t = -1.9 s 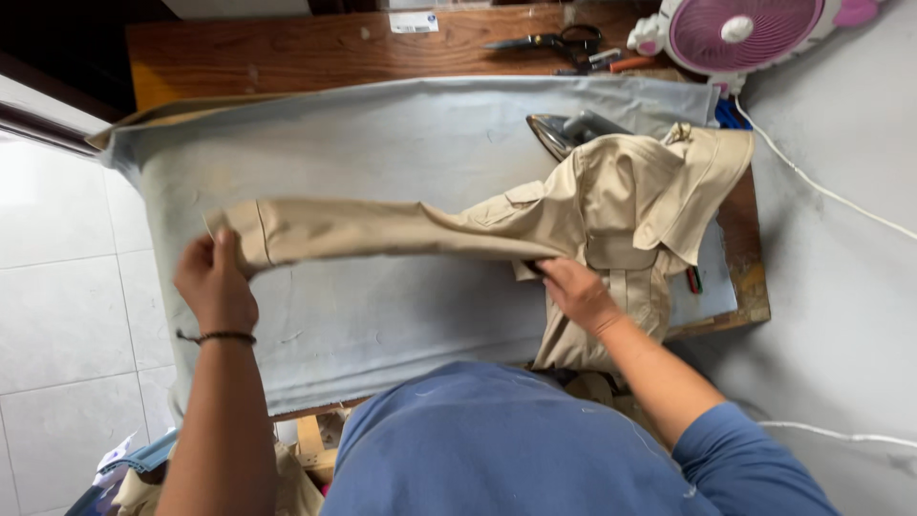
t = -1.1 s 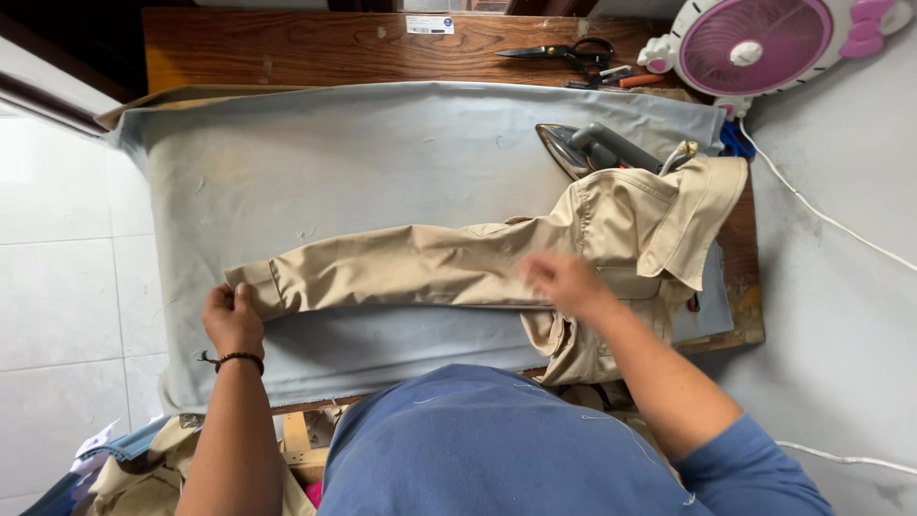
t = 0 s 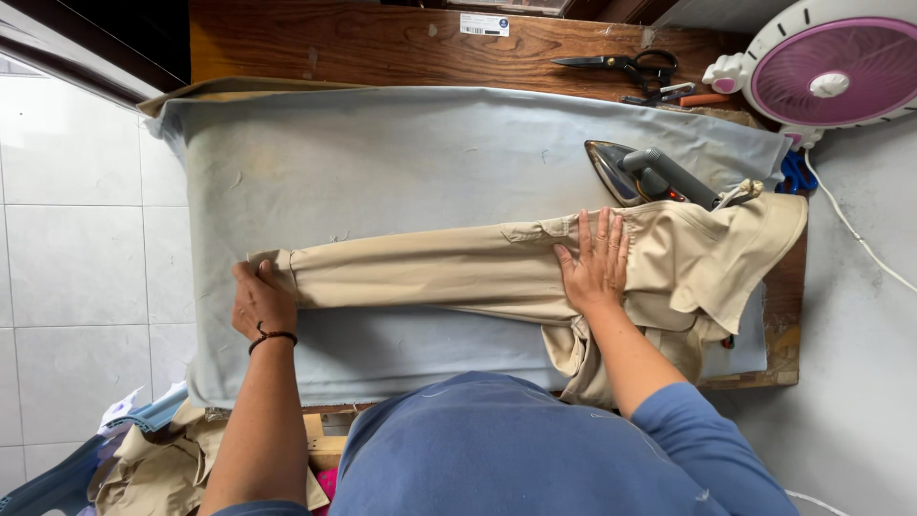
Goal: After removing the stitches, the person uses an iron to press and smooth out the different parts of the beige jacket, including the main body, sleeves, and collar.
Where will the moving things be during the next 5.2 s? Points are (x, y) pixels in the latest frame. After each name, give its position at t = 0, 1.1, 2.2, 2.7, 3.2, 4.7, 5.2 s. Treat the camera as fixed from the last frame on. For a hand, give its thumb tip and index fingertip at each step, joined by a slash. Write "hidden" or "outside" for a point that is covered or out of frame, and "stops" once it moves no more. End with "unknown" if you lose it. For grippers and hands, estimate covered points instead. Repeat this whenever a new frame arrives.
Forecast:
beige jacket: (587, 272) (567, 269) (567, 271) (568, 267) (574, 277) stops
grey clothes iron: (645, 176) (645, 176) (645, 176) (645, 176) (645, 176) (656, 159) (655, 161)
left hand: (261, 259)/(258, 274) (263, 250)/(256, 278) (267, 230)/(251, 250) (272, 248)/(256, 267) (286, 265)/(276, 259) (323, 277)/(288, 244) (319, 277)/(286, 243)
right hand: (553, 246)/(580, 210) (485, 279)/(483, 239) (486, 273)/(486, 233) (484, 274)/(485, 232) (606, 198)/(615, 178) (697, 154)/(687, 149) (832, 152)/(803, 116)

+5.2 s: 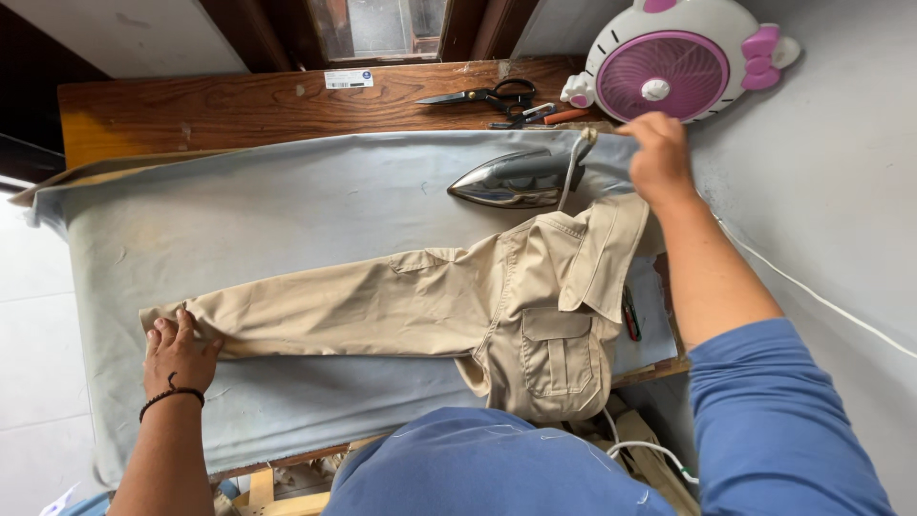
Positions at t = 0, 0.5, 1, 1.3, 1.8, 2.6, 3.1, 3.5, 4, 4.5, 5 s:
beige jacket: (480, 304) (486, 304) (455, 325) (463, 321) (458, 328) (467, 334) (476, 322) (480, 315) (466, 309) (444, 313) (383, 330)
grey clothes iron: (519, 181) (519, 181) (519, 181) (519, 181) (519, 181) (519, 181) (519, 181) (519, 181) (519, 181) (467, 94) (314, 335)
white iron power cord: (638, 444) (638, 444) (638, 444) (638, 444) (638, 444) (652, 407) (661, 368) (715, 350) (604, 382) stops
left hand: (218, 341)/(181, 312) (216, 343)/(177, 313) (218, 340)/(181, 311) (217, 338)/(180, 311) (219, 341)/(179, 312) (219, 333)/(180, 307) (220, 333)/(181, 308) (218, 333)/(179, 309) (220, 338)/(184, 311) (219, 339)/(179, 306) (201, 354)/(166, 322)
right hand: (649, 154)/(618, 127) (663, 244)/(649, 242) (487, 272)/(487, 263) (581, 299)/(581, 302) (596, 304)/(594, 302) (554, 372)/(572, 305) (617, 308)/(625, 298) (677, 335)/(683, 323) (538, 195)/(522, 184) (476, 122)/(475, 87) (295, 332)/(319, 310)

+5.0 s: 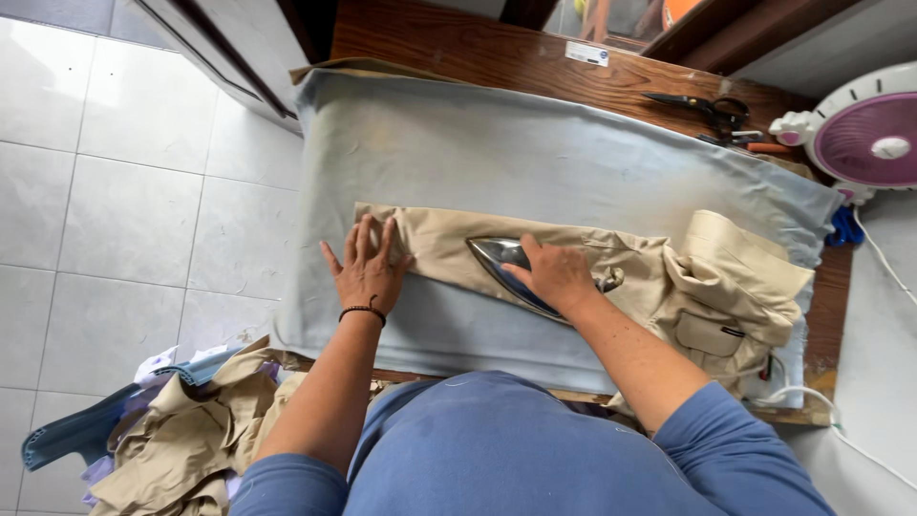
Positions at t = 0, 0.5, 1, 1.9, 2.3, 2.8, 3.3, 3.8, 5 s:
beige jacket: (638, 284) (618, 287) (613, 287) (572, 267) (568, 262) (568, 262) (568, 262) (614, 284) (639, 286)
grey clothes iron: (523, 272) (504, 278) (445, 259) (391, 247) (374, 245) (368, 252) (392, 218) (524, 260) (598, 314)
left hand: (409, 258)/(388, 220) (383, 246)/(380, 228) (366, 248)/(366, 231) (358, 251)/(347, 249) (322, 283)/(299, 260) (314, 306)/(293, 311) (318, 300)/(295, 274) (394, 262)/(389, 239) (395, 223)/(396, 204)
right hand: (509, 264)/(535, 251) (491, 262)/(519, 260) (431, 253)/(457, 241) (380, 239)/(402, 221) (354, 248)/(375, 227) (353, 262)/(366, 239) (377, 211)/(400, 194) (514, 252)/(543, 248) (601, 295)/(626, 300)

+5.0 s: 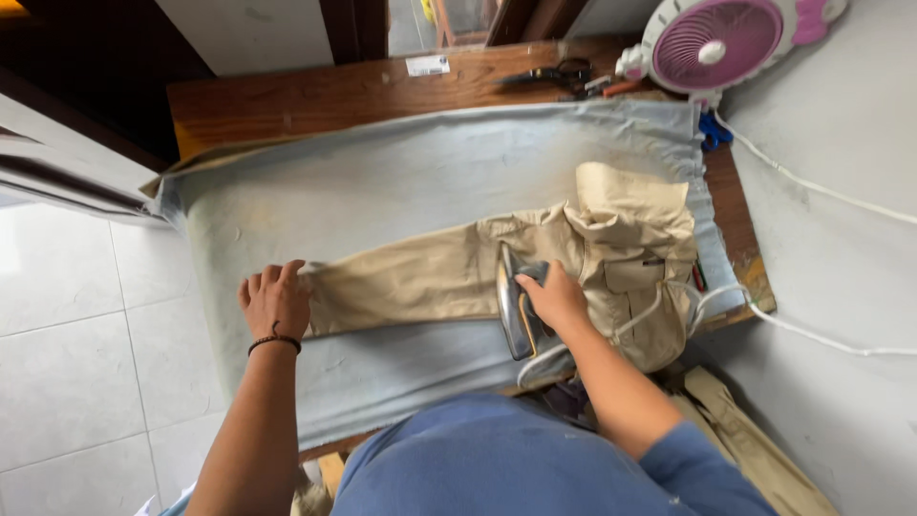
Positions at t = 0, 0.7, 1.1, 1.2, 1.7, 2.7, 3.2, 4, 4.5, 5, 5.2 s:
beige jacket: (545, 258) (529, 266) (519, 269) (513, 274) (507, 280) (525, 276) (511, 286) (513, 279) (529, 279) (549, 264) (548, 261)
grey clothes iron: (521, 298) (536, 294) (549, 248) (542, 256) (523, 243) (435, 295) (401, 341) (433, 286) (453, 319) (524, 280) (505, 266)
left hand: (307, 288)/(302, 270) (304, 313)/(293, 302) (280, 296)/(271, 300) (278, 299)/(266, 302) (281, 325)/(254, 315) (271, 339)/(260, 341) (274, 336)/(267, 337) (274, 339)/(268, 339) (270, 339)/(258, 339) (269, 349)/(259, 356) (275, 353)/(245, 349)
right hand: (516, 280)/(543, 274) (544, 267)/(568, 267) (557, 223)/(580, 222) (551, 230)/(573, 231) (517, 230)/(540, 219) (417, 294)/(434, 275) (390, 359)/(396, 336) (416, 282)/(434, 262) (438, 320)/(454, 302) (516, 263)/(539, 252) (498, 254)/(517, 242)

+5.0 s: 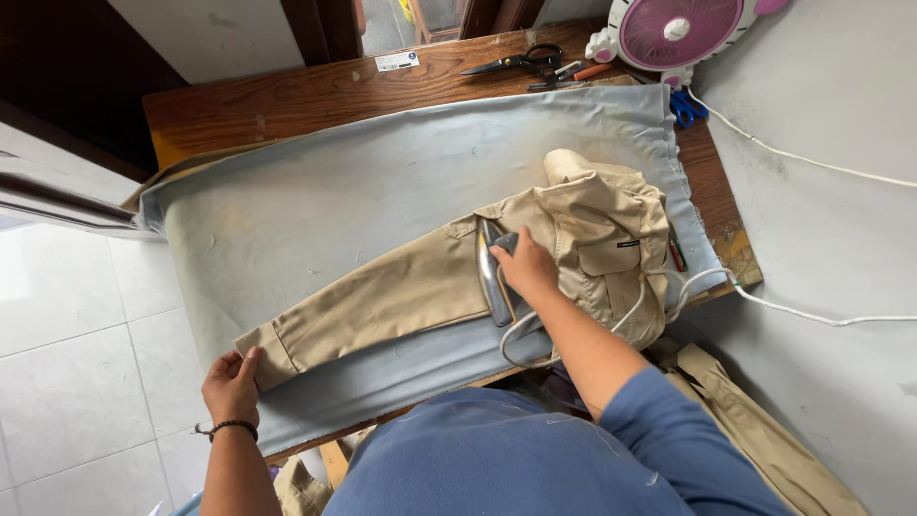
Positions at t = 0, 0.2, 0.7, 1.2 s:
beige jacket: (523, 251) (521, 248) (576, 255) (608, 257)
grey clothes iron: (500, 268) (481, 256) (619, 265) (741, 195)
left hand: (255, 349)/(246, 356) (259, 352)/(230, 349) (502, 206)/(503, 201) (588, 225)/(560, 239)
right hand: (490, 251)/(514, 240) (473, 244)/(492, 232) (627, 267)/(632, 237) (746, 193)/(759, 180)

